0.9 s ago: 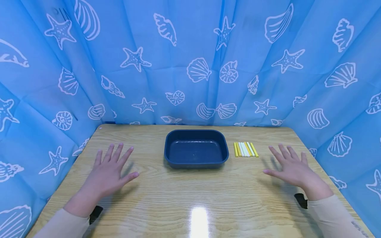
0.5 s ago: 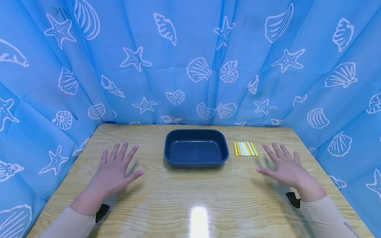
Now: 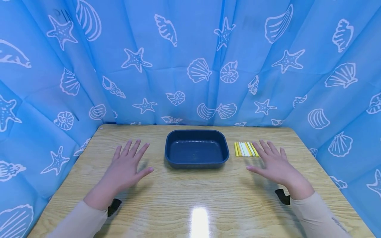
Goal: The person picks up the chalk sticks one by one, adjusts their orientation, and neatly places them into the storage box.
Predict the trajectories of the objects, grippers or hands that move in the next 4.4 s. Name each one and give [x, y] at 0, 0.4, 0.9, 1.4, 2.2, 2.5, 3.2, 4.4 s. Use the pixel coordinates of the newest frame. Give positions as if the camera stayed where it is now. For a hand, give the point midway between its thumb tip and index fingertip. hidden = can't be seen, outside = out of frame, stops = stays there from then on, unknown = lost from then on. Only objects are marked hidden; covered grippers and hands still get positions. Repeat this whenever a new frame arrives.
left hand: [149, 156] [157, 152] [164, 150] unknown

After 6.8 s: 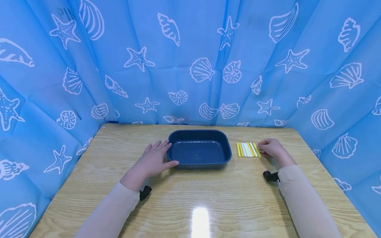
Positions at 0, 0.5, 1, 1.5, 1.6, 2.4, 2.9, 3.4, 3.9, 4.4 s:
yellow chalk stick: [258, 150] [259, 151] [260, 152] [262, 148] [261, 147] [257, 139] [251, 132] [236, 127] [215, 130] [200, 130]
right hand: [257, 146] [256, 149] [258, 150] [260, 145] [260, 144] [255, 138] [248, 130] [234, 124] [213, 127] [198, 127]

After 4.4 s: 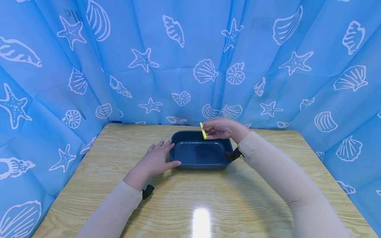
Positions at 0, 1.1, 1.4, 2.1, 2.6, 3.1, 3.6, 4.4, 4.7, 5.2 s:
yellow chalk stick: [203, 131] [187, 144] [184, 147] [184, 151] [183, 153] [180, 153] stops
right hand: [200, 128] [183, 143] [181, 146] [181, 150] [181, 151] [183, 148] [188, 143] [205, 139] [208, 142] [215, 144]

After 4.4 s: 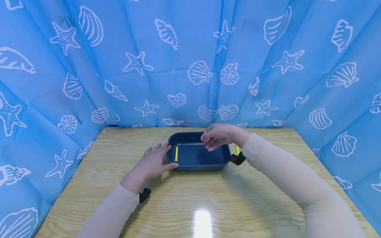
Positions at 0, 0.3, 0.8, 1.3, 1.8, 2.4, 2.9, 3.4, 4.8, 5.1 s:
right hand: [201, 140] [204, 142] [211, 144] [222, 143] [231, 146] [243, 148] [250, 145] [253, 145] [253, 150] [254, 150]

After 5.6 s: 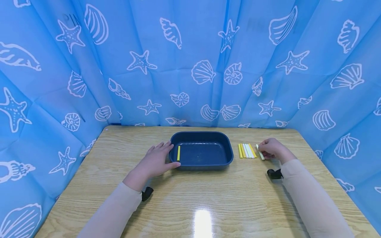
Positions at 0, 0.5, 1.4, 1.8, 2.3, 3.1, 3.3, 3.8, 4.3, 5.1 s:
off-white chalk stick: [260, 152] [260, 151] [253, 140] [247, 136] [233, 133] [215, 134] [211, 134] [200, 136] [190, 142] [182, 151]
right hand: [258, 150] [258, 148] [250, 138] [244, 134] [231, 131] [212, 131] [208, 131] [198, 133] [188, 139] [179, 149]

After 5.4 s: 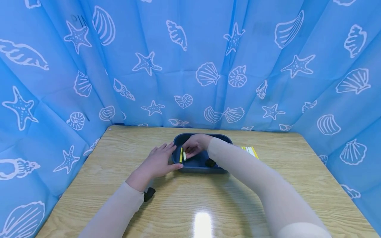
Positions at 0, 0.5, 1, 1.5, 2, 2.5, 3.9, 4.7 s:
right hand: [181, 152] [181, 153] [183, 150] [186, 143] [196, 140] [210, 141] [249, 143] [254, 148]

